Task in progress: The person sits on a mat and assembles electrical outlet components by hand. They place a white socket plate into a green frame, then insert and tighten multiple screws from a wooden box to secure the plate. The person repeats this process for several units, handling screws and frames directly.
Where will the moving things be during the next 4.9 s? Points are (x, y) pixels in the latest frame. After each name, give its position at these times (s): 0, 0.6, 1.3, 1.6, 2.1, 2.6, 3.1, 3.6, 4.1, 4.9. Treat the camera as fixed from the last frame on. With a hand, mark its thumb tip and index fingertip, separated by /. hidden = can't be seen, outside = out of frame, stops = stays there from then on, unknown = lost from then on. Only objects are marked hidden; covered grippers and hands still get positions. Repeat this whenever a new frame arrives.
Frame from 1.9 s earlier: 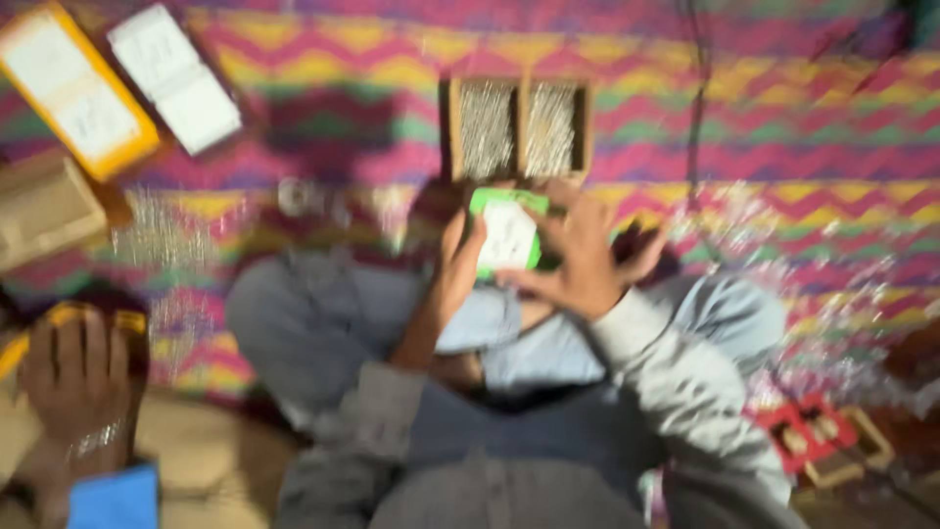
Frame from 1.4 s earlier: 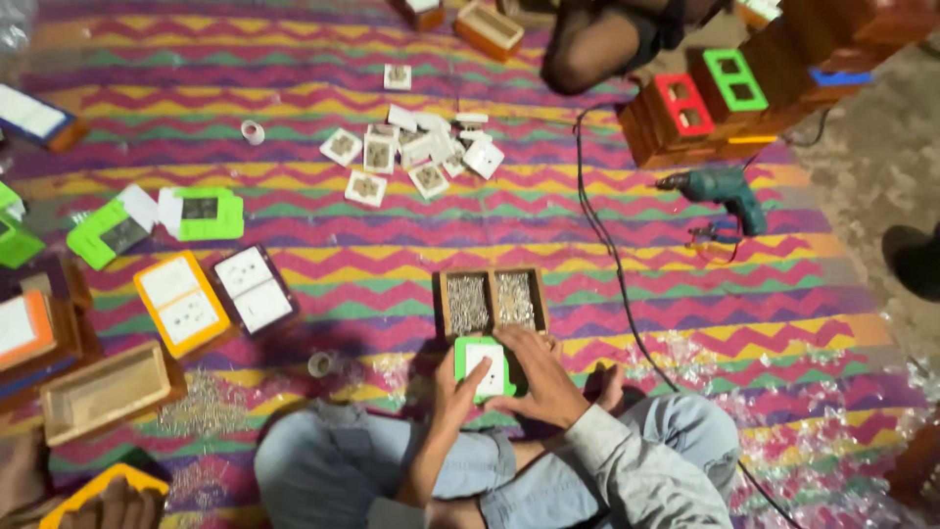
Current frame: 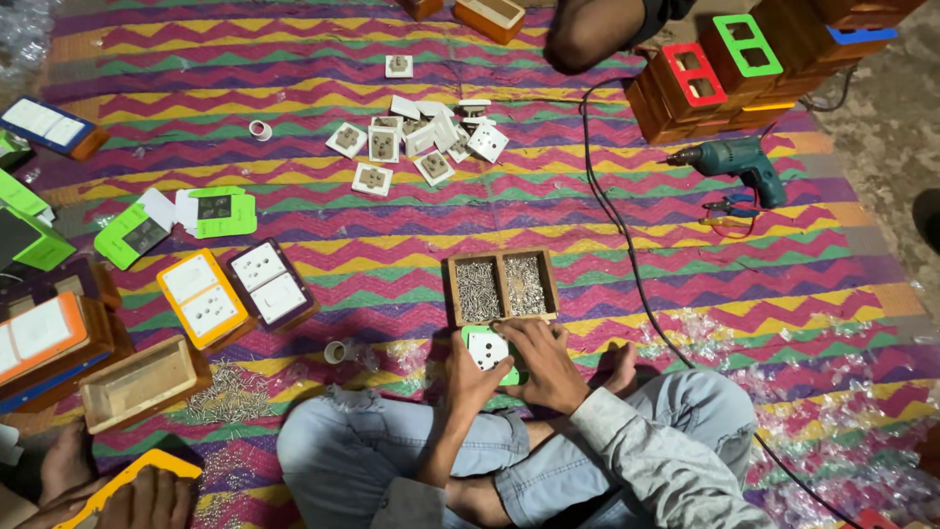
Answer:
green plastic frame: (504, 357) (510, 352) (509, 352) (493, 358) (485, 356) (486, 358) (483, 361) (499, 362) stops
white socket plate: (488, 351) (496, 351) (495, 351) (479, 351) (470, 351) (471, 352) (468, 355) (476, 361) (486, 366) (490, 366)
left hand: (511, 357)/(476, 331) (495, 345)/(488, 324) (496, 344)/(486, 320) (483, 350)/(469, 323) (474, 350)/(457, 322) (475, 352)/(457, 322) (476, 353)/(458, 325) (477, 362)/(471, 329) (489, 371)/(475, 332) (493, 361)/(479, 325)
right hand: (505, 390)/(499, 327) (508, 387)/(504, 324) (504, 387)/(504, 322) (494, 307)/(489, 292) (488, 307)/(480, 301) (487, 306)/(479, 294) (501, 309)/(489, 304) (516, 293)/(518, 295) (490, 342)/(488, 337) (486, 340)/(493, 320)

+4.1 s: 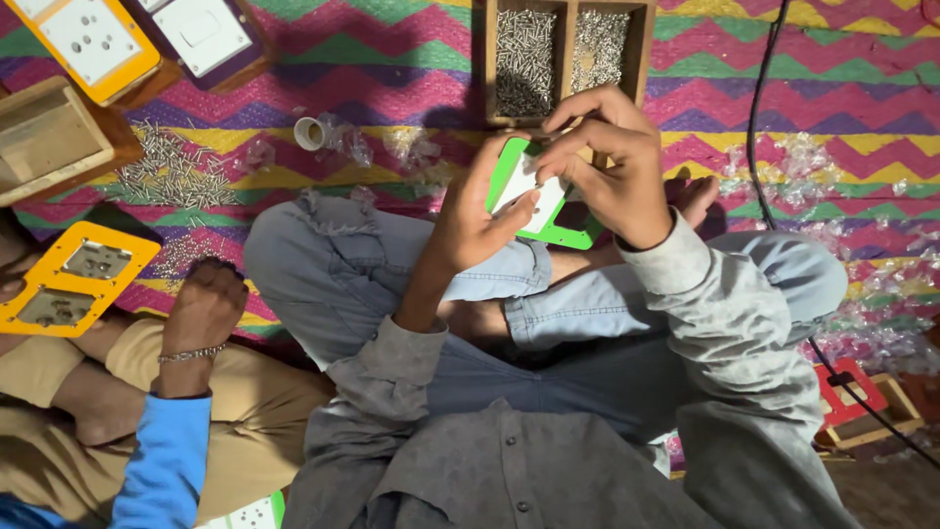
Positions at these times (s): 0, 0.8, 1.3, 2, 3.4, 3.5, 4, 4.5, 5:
green plastic frame: (546, 203) (544, 190) (565, 182) (571, 191) (577, 203) (577, 202) (577, 188) (583, 205) (587, 212)
white socket plate: (529, 193) (528, 184) (544, 162) (548, 173) (553, 189) (551, 189) (556, 174) (557, 190) (555, 201)
left hand: (531, 200)/(521, 139) (534, 178)/(524, 122) (545, 156)/(515, 93) (547, 168)/(532, 132) (570, 242)/(535, 132) (564, 229)/(533, 133) (541, 195)/(536, 138) (566, 229)/(542, 148) (579, 253)/(536, 141)
right hand: (544, 163)/(544, 156) (532, 149)/(548, 119) (576, 153)/(583, 125) (569, 162)/(577, 138) (582, 152)/(592, 150) (580, 153)/(591, 150) (587, 145)/(596, 138) (589, 152)/(597, 159) (616, 135)/(597, 153)

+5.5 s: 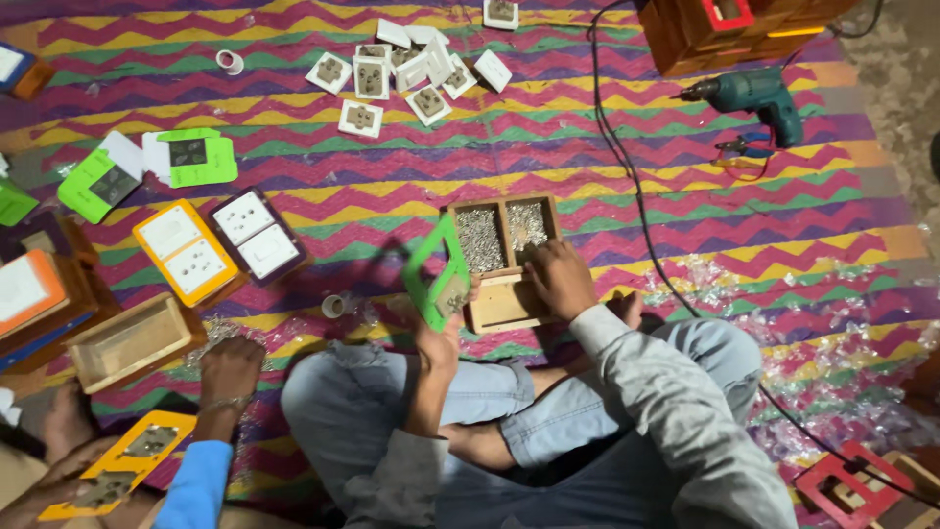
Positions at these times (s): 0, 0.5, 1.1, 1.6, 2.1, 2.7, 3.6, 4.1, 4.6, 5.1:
green plastic frame: (438, 273) (418, 267) (414, 267) (409, 266) (413, 265) (410, 266) stops
white socket plate: (451, 298) (439, 289) (435, 286) (438, 290) (438, 284) (433, 284) stops
left hand: (413, 308)/(458, 284) (392, 285)/(438, 259) (390, 286)/(431, 259) (385, 303)/(429, 270) (383, 290)/(426, 264) stops
right hand: (529, 265)/(531, 252) (525, 247)/(518, 238) (510, 243)/(513, 241) (476, 285)/(477, 277) (459, 287)/(459, 272) (458, 287)/(459, 276) (457, 283)/(460, 278) (456, 286)/(460, 276) (458, 285)/(459, 274) (456, 286)/(464, 283)

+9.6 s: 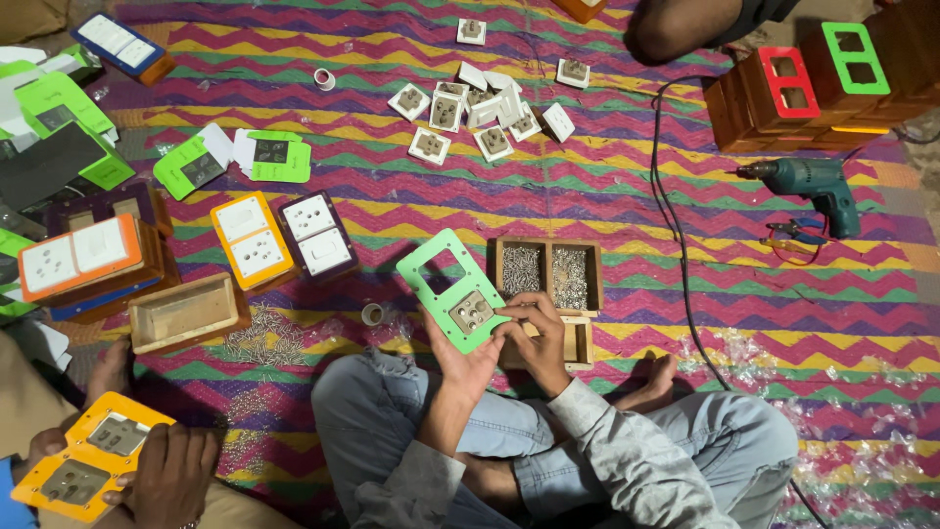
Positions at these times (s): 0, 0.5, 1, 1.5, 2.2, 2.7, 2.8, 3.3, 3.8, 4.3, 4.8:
green plastic frame: (454, 291) (456, 287) (555, 309) (545, 332) (525, 318) (524, 319) (525, 320) (513, 315) (462, 293) (472, 295) (478, 294)
white socket plate: (472, 313) (472, 311) (546, 337) (544, 355) (528, 342) (527, 343) (527, 344) (518, 338) (475, 316) (485, 318) (490, 318)
left hand: (420, 307)/(467, 290) (429, 308)/(456, 286) (544, 336)/(517, 307) (545, 339)/(549, 329) (533, 327)/(532, 315) (534, 328)/(531, 319) (533, 328)/(530, 320) (523, 322)/(521, 315) (475, 296)/(475, 291) (484, 299)/(484, 295) (484, 303)/(486, 298)
right hand: (502, 324)/(501, 307) (501, 320)/(506, 299) (552, 323)/(544, 316) (557, 330)/(558, 311) (540, 339)/(538, 319) (543, 337)/(537, 319) (543, 338)/(537, 319) (566, 316)/(566, 302) (506, 308)/(496, 285) (500, 292)/(497, 267) (517, 279)/(511, 269)

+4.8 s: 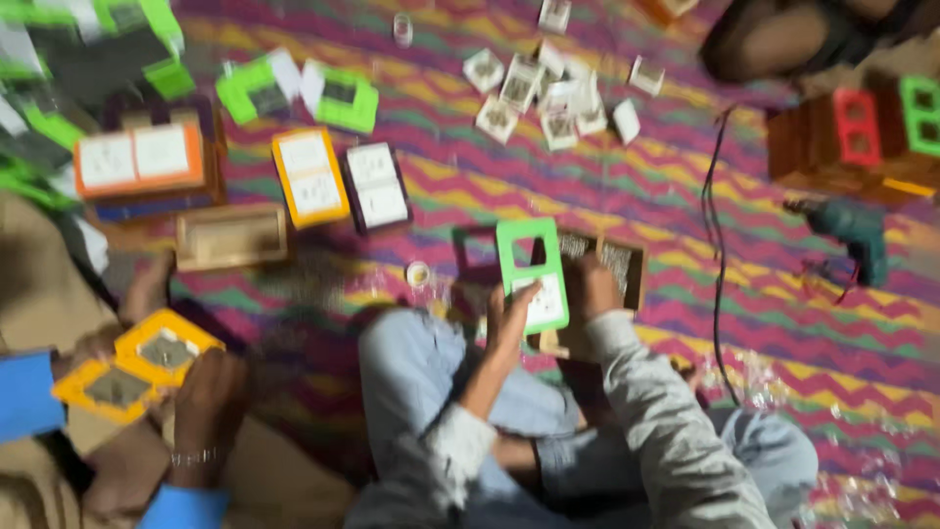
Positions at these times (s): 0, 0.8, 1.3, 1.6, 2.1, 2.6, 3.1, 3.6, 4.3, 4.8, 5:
green plastic frame: (532, 275) (550, 282) (564, 284) (568, 288) (567, 296) (555, 293) (554, 292) (583, 298) (613, 382) (557, 289) (523, 279)
white socket plate: (539, 300) (552, 315) (558, 318) (559, 318) (558, 327) (555, 325) (557, 320) (594, 332) (635, 394) (568, 278) (530, 259)
left hand: (538, 284)/(536, 280) (551, 302)/(551, 288) (566, 308)/(562, 289) (566, 305)/(563, 289) (568, 311)/(565, 295) (559, 306)/(560, 295) (552, 299)/(553, 289) (601, 353)/(586, 299) (618, 415)/(633, 362) (563, 319)/(549, 286) (521, 279)/(529, 264)
right hand: (568, 268)/(564, 257) (578, 304)/(587, 298) (587, 300)/(596, 299) (583, 306)/(594, 305) (581, 317)/(589, 299) (581, 314)/(585, 293) (581, 320)/(582, 298) (616, 335)/(602, 317) (652, 375)/(634, 363) (629, 288)/(631, 281) (608, 290)/(607, 265)

